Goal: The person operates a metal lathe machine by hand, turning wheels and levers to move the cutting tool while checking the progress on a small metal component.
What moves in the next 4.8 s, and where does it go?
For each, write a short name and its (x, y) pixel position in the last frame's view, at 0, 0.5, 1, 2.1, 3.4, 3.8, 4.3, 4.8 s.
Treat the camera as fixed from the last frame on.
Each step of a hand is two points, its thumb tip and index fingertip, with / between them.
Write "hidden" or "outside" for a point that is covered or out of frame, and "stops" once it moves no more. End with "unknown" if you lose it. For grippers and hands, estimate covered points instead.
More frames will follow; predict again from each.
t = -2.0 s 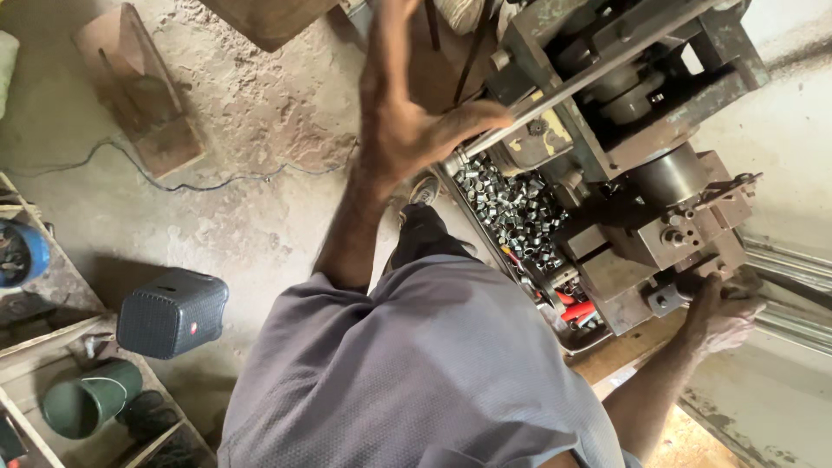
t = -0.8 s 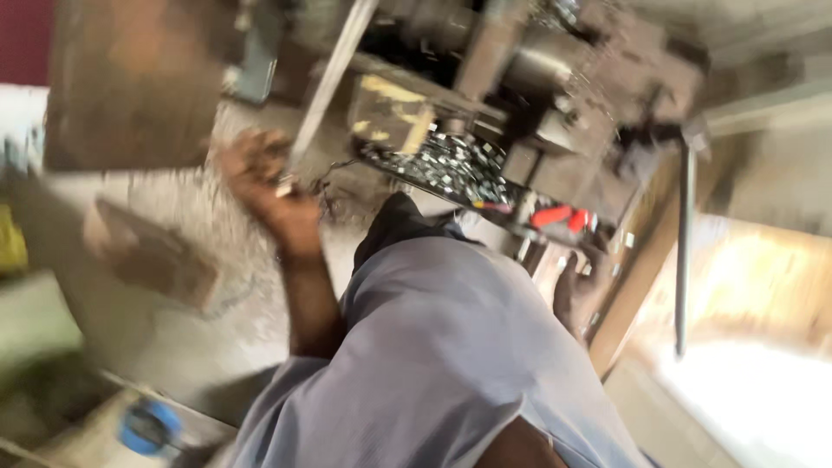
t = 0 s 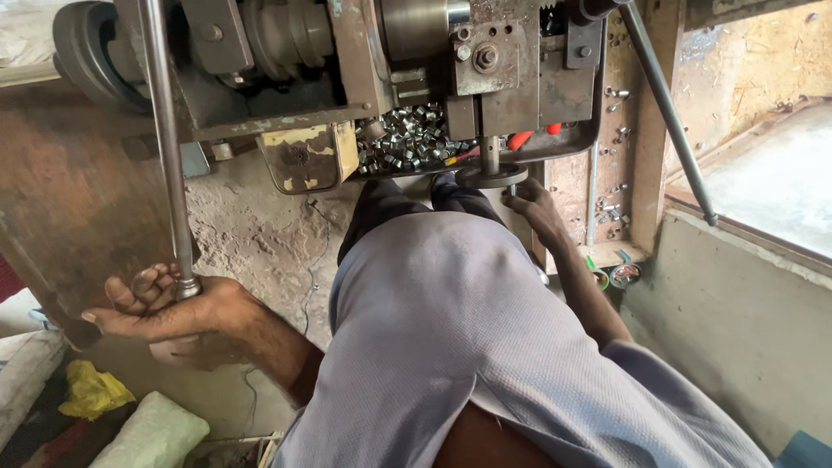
long shiny steel lever: (168, 143) (176, 130) (162, 112) (158, 131) (155, 145) (157, 140) (155, 138) (175, 140)
round metal handwheel: (491, 175) (504, 182) (513, 183) (507, 193) stops
left hand: (89, 319)/(119, 275) (84, 312)/(110, 277) (109, 274)/(53, 303) (39, 315)/(74, 292) (42, 321)/(70, 301) (50, 316)/(76, 297) (53, 317)/(80, 297) (78, 314)/(93, 290)
right hand: (509, 197)/(513, 185) (501, 175)/(508, 174) (458, 189)/(458, 193) (518, 197)/(510, 197) (567, 179)/(543, 209) (496, 195)/(490, 207) (492, 210)/(485, 211) (486, 191)/(488, 194)

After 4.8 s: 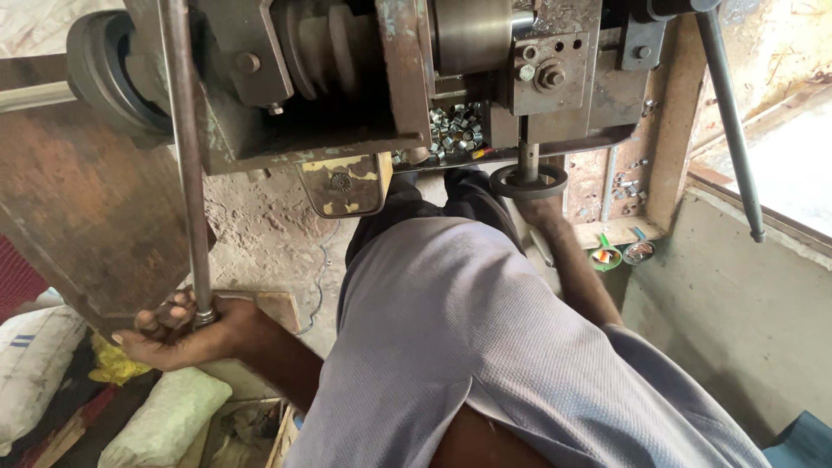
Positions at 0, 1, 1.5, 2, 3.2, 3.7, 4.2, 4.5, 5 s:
long shiny steel lever: (190, 156) (170, 148) (166, 151) (170, 150) (166, 151) stops
left hand: (118, 345)/(128, 316) (80, 343)/(107, 316) (79, 342)/(114, 315) (87, 341)/(114, 311) (78, 343)/(111, 317) (79, 340)/(114, 316) (90, 351)/(113, 317) (93, 349)/(114, 318) (87, 349)/(86, 319)
right hand: (507, 184)/(510, 186) (593, 179)/(554, 203) (587, 177)/(553, 207) (552, 193)/(542, 202) (540, 186)/(528, 190) (594, 180)/(559, 207) (497, 184)/(497, 193) (529, 207)/(519, 207) (495, 199)/(497, 197)

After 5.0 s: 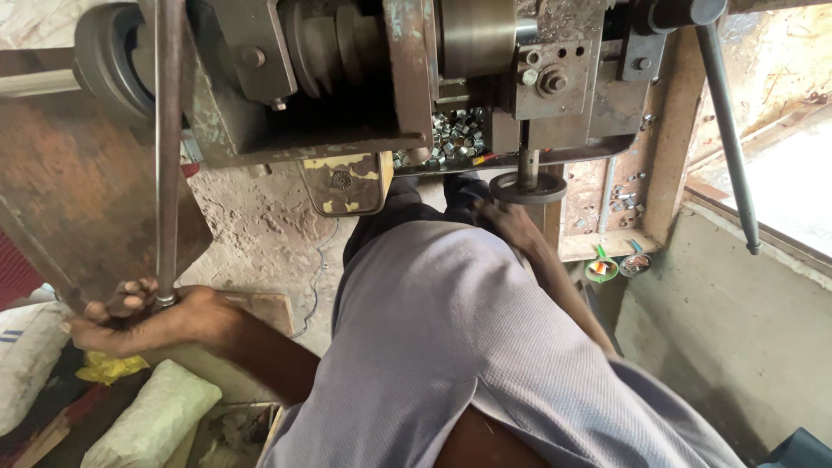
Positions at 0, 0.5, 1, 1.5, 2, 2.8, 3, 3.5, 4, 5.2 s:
left hand: (83, 343)/(83, 313) (74, 338)/(106, 311) (78, 336)/(107, 314) (75, 336)/(112, 312) (82, 337)/(114, 309) (67, 336)/(103, 312) (69, 336)/(108, 312) (70, 334)/(109, 311) (72, 339)/(106, 307) (70, 337)/(102, 309)
right hand: (495, 204)/(497, 202) (526, 197)/(515, 200) (592, 184)/(562, 212) (501, 196)/(497, 201) (493, 200)/(497, 198) (502, 206)/(499, 210) (574, 186)/(540, 197) (591, 181)/(559, 212) (515, 186)/(511, 193) (508, 202)/(499, 213)

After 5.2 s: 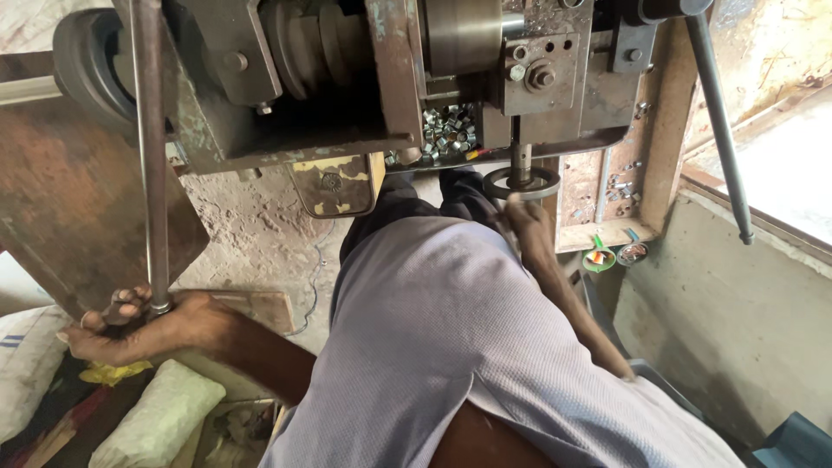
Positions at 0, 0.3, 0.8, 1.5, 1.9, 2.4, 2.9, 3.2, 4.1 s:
left hand: (72, 346)/(103, 318) (72, 346)/(101, 321) (70, 344)/(108, 323) (83, 342)/(109, 319) (84, 343)/(111, 320) (67, 346)/(106, 326) (70, 343)/(106, 324) (70, 343)/(112, 326) (98, 351)/(120, 320)
right hand: (505, 202)/(497, 213) (580, 181)/(543, 204) (583, 181)/(547, 213) (513, 216)/(502, 210) (500, 193)/(500, 197) (494, 210)/(493, 213) (585, 182)/(549, 208) (586, 182)/(551, 213) (516, 188)/(503, 184)

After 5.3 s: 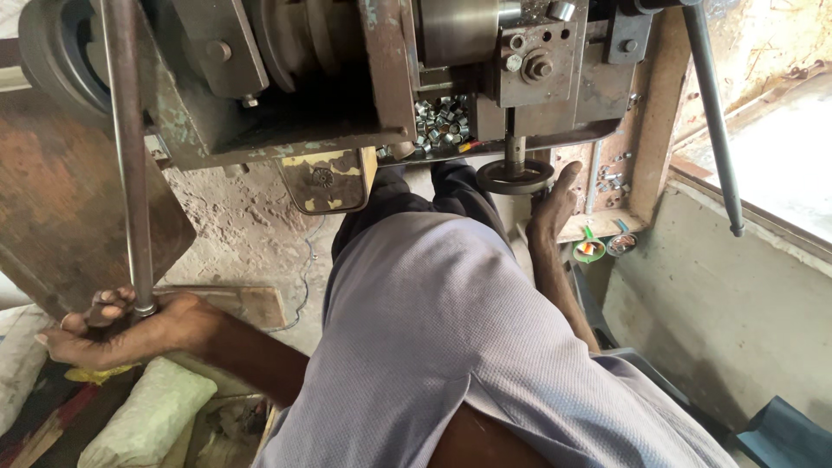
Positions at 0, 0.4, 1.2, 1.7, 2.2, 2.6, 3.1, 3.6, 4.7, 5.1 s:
long shiny steel lever: (131, 153) (135, 156) (146, 158) (137, 152) (137, 156) (135, 157) (139, 158) (145, 163) (138, 159) (135, 159)
left hand: (53, 345)/(77, 319) (57, 349)/(86, 317) (91, 353)/(84, 321) (49, 344)/(82, 317) (50, 346)/(83, 323) (52, 350)/(95, 327) (57, 347)/(86, 317) (86, 338)/(93, 324) (56, 346)/(79, 318) (52, 345)/(81, 322)
right hand: (581, 168)/(542, 194) (575, 165)/(543, 191) (497, 179)/(494, 177) (529, 191)/(517, 188) (570, 175)/(535, 175) (579, 172)/(546, 203) (485, 182)/(486, 189) (493, 186)/(489, 183) (576, 172)/(537, 184) (582, 170)/(551, 203)

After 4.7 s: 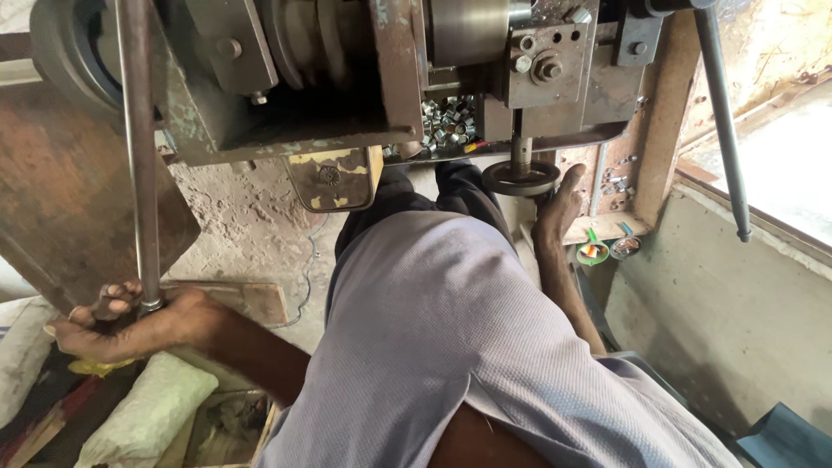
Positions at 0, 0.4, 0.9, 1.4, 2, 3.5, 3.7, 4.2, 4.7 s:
left hand: (60, 340)/(83, 312) (56, 338)/(85, 315) (54, 340)/(90, 314) (97, 342)/(87, 318) (49, 340)/(80, 317) (60, 343)/(98, 318) (76, 350)/(85, 321) (47, 344)/(83, 316) (48, 347)/(88, 318)
right hand: (582, 172)/(542, 184) (588, 170)/(556, 203) (526, 180)/(514, 188) (513, 178)/(503, 173) (489, 200)/(488, 199) (487, 192)/(489, 191) (517, 183)/(510, 174) (514, 184)/(509, 178) (582, 171)/(543, 194)

